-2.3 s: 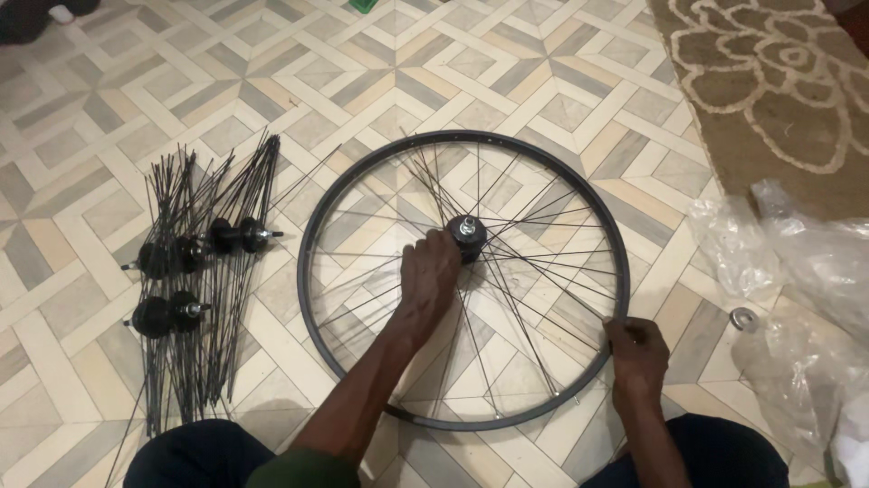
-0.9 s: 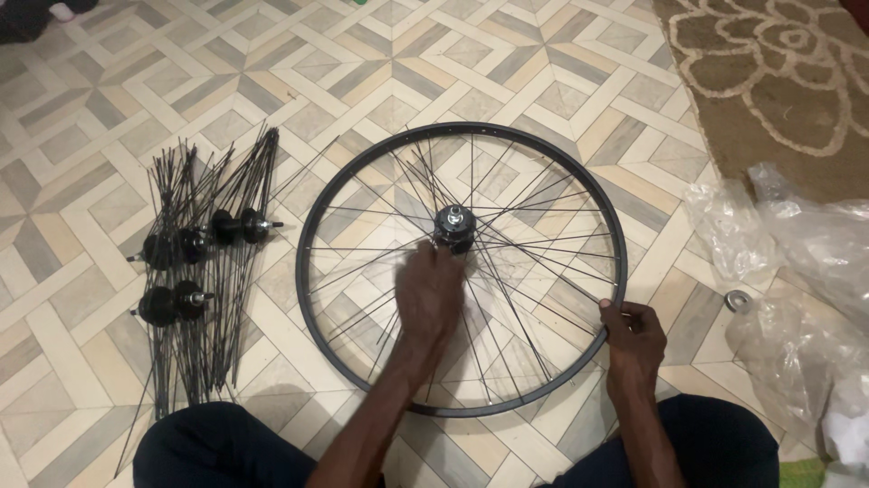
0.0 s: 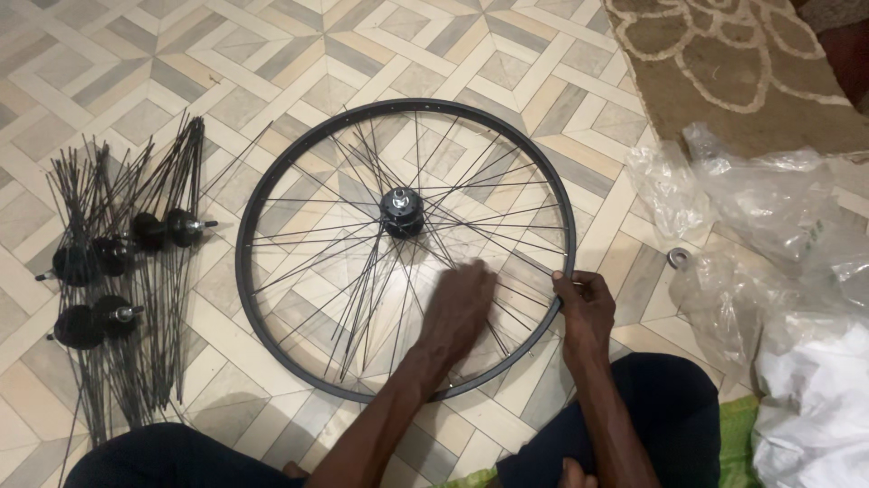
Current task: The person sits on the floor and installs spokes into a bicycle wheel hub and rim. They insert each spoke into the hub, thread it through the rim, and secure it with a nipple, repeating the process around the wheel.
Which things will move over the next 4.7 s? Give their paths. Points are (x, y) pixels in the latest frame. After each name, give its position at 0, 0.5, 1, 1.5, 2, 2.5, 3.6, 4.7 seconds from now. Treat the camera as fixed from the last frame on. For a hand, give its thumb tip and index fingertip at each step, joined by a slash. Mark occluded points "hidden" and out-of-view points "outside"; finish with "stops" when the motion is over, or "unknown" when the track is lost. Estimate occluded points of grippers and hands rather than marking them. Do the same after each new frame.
black spoked bicycle wheel: (405, 247) (393, 239) (389, 239) (388, 239) (387, 240) (386, 237) (392, 238) (401, 245)
small silver spoke nipples: hidden hidden (567, 312) (545, 321) (551, 325) (557, 328) (544, 323) (562, 320)
left hand: (498, 287)/(489, 281) (513, 327)/(518, 322) (518, 311)/(513, 314) (516, 310)/(517, 313) (511, 311)/(515, 313) (515, 308)/(517, 311) (525, 308)/(522, 316) (550, 303)/(545, 311)
right hand: (556, 275)/(565, 277) (564, 293)/(560, 275) (563, 311)/(558, 313) (544, 320)/(540, 324) (529, 328)/(536, 317) (555, 324)/(554, 315) (542, 324)/(550, 316) (563, 319)/(577, 316)

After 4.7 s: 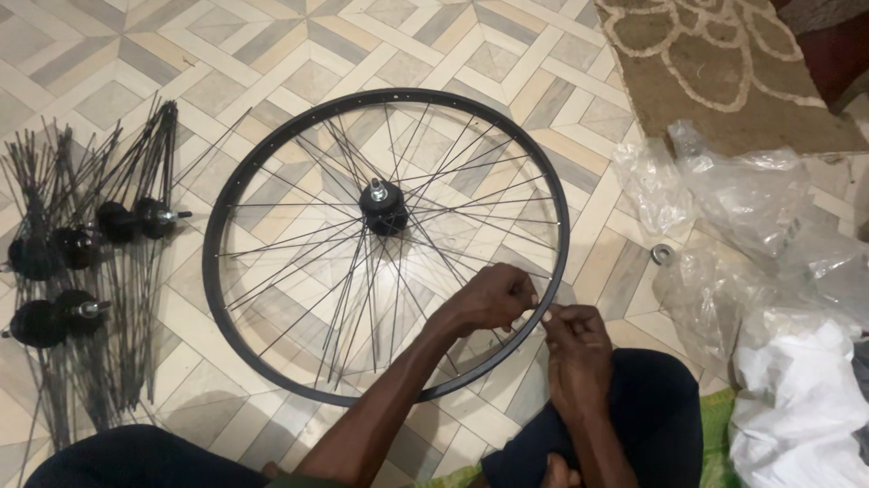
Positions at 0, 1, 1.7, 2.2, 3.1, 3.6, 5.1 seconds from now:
small silver spoke nipples: (547, 316) (567, 326) (561, 330) (554, 332) (552, 331) (552, 330) hidden
left hand: (536, 298)/(530, 306) (528, 301)/(530, 309) (524, 303)/(533, 285) (526, 297)/(532, 278) (521, 305)/(526, 282) (523, 299)/(527, 280) (522, 301)/(532, 268)
right hand: (548, 314)/(562, 312) (545, 321)/(555, 316) (535, 322)/(538, 314) (531, 327)/(537, 314) (529, 322)/(530, 316) (528, 323)/(531, 317) (534, 329)/(535, 310)

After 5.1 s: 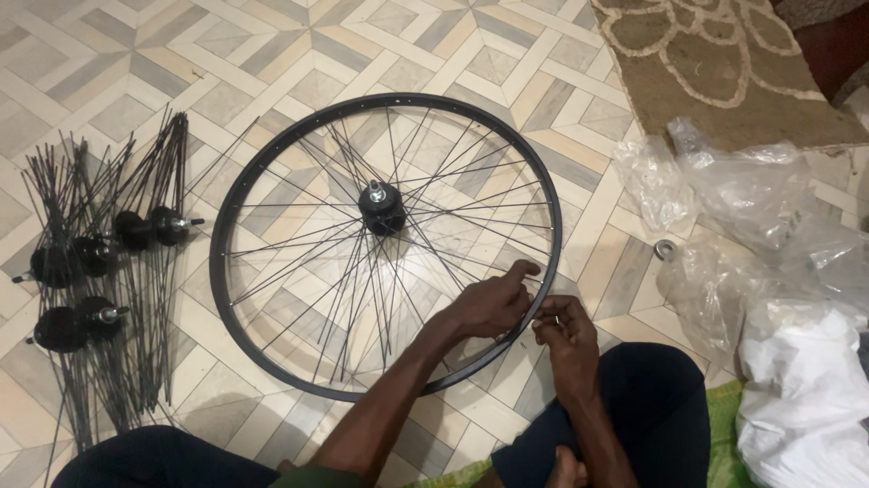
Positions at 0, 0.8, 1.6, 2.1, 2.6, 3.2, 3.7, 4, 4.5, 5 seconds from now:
small silver spoke nipples: hidden hidden (572, 316) (539, 320) (532, 318) (531, 318) (551, 328) stops
left hand: (527, 300)/(537, 267) (502, 365)/(498, 314) (513, 295)/(519, 299) (522, 301)/(513, 311) (510, 306)/(511, 311) (521, 302)/(513, 312) (524, 297)/(525, 282) (521, 298)/(527, 282) (522, 298)/(524, 282) (515, 302)/(522, 280)
right hand: (541, 327)/(541, 308) (537, 325)/(537, 311) (570, 309)/(565, 305) (537, 323)/(538, 312) (532, 321)/(538, 315) (529, 319)/(540, 310) (528, 320)/(533, 309) stops

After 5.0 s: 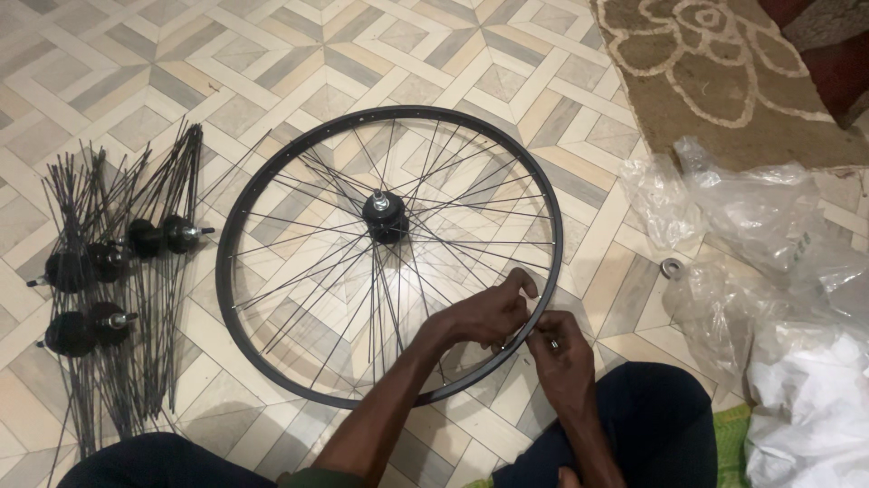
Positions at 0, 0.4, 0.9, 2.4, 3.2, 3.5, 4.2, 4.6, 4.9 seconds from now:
left hand: (519, 317)/(527, 295) (521, 305)/(526, 291) outside outside (383, 267)/(377, 262) (384, 241)/(352, 202) (395, 237)/(369, 214) (343, 257)/(346, 224) (351, 268)/(359, 231)

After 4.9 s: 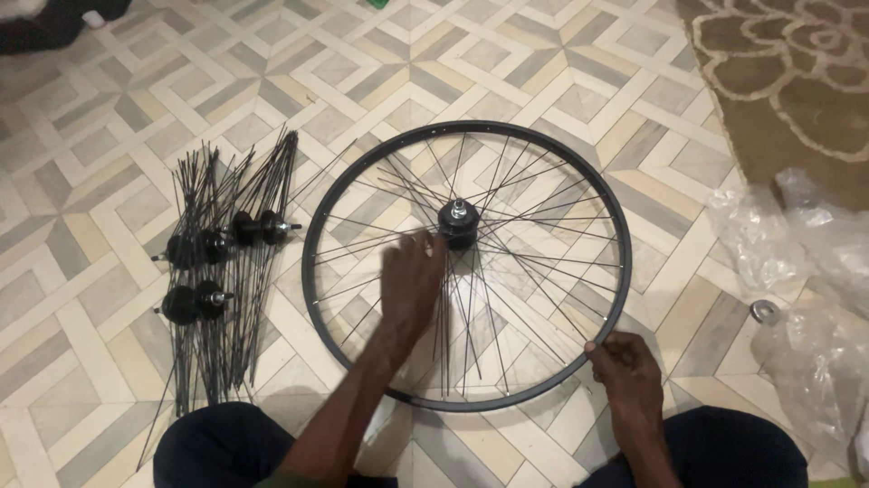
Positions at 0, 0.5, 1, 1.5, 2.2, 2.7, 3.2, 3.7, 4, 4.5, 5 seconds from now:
black spoked bicycle wheel: (464, 258) (464, 257) (463, 258) (453, 253) (446, 256) stops
left hand: (416, 273)/(428, 238) (444, 278)/(439, 275) (477, 283)/(472, 282) (532, 303)/(511, 278) (541, 291)/(486, 259) (537, 293)/(484, 260) (536, 294)/(485, 259) (535, 294)/(486, 259) (533, 295)/(484, 260) (564, 334)/(566, 328) (576, 334)/(573, 337)
right hand: (589, 346)/(600, 345) (588, 343)/(601, 339) (588, 344)/(598, 342) (608, 346)/(616, 344) (598, 356)/(601, 354) (591, 349)/(595, 345) (588, 355)/(592, 353) (591, 350)/(599, 349) (585, 349)/(590, 344) (585, 345)/(583, 345) (584, 349)/(583, 348)

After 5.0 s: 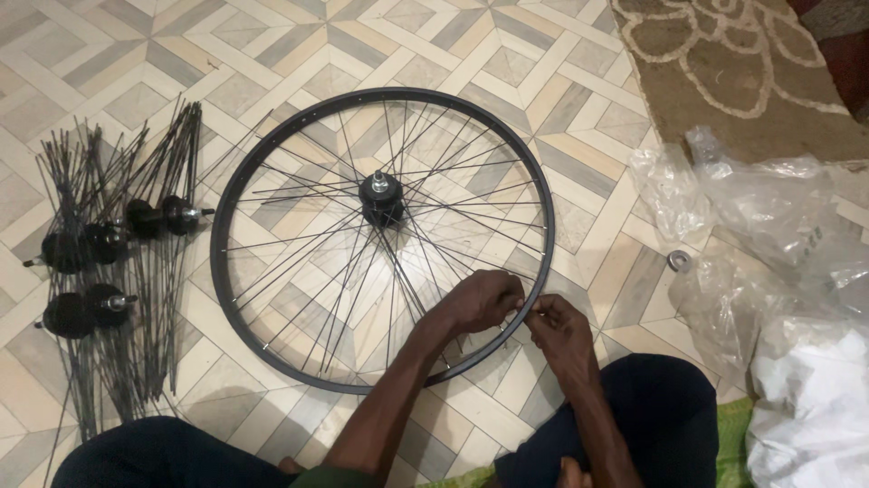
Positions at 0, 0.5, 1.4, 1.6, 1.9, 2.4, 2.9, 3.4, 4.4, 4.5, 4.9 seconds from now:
left hand: (518, 300)/(516, 303) (516, 304)/(515, 306) (519, 303)/(521, 297) (525, 292)/(529, 275) (527, 293)/(529, 274) (518, 298)/(529, 271) (520, 296)/(529, 265) (521, 293)/(528, 265) (524, 278)/(531, 250) (523, 278)/(531, 249) (532, 259)/(536, 244)
right hand: (526, 313)/(526, 312) (525, 315)/(529, 311) (528, 316)/(531, 309) (527, 314)/(531, 307) (528, 316)/(532, 310) (528, 316)/(530, 309) (529, 315)/(528, 310) (526, 319)/(532, 310) (517, 347)/(516, 334) (525, 346)/(519, 333) (531, 317)/(525, 315)

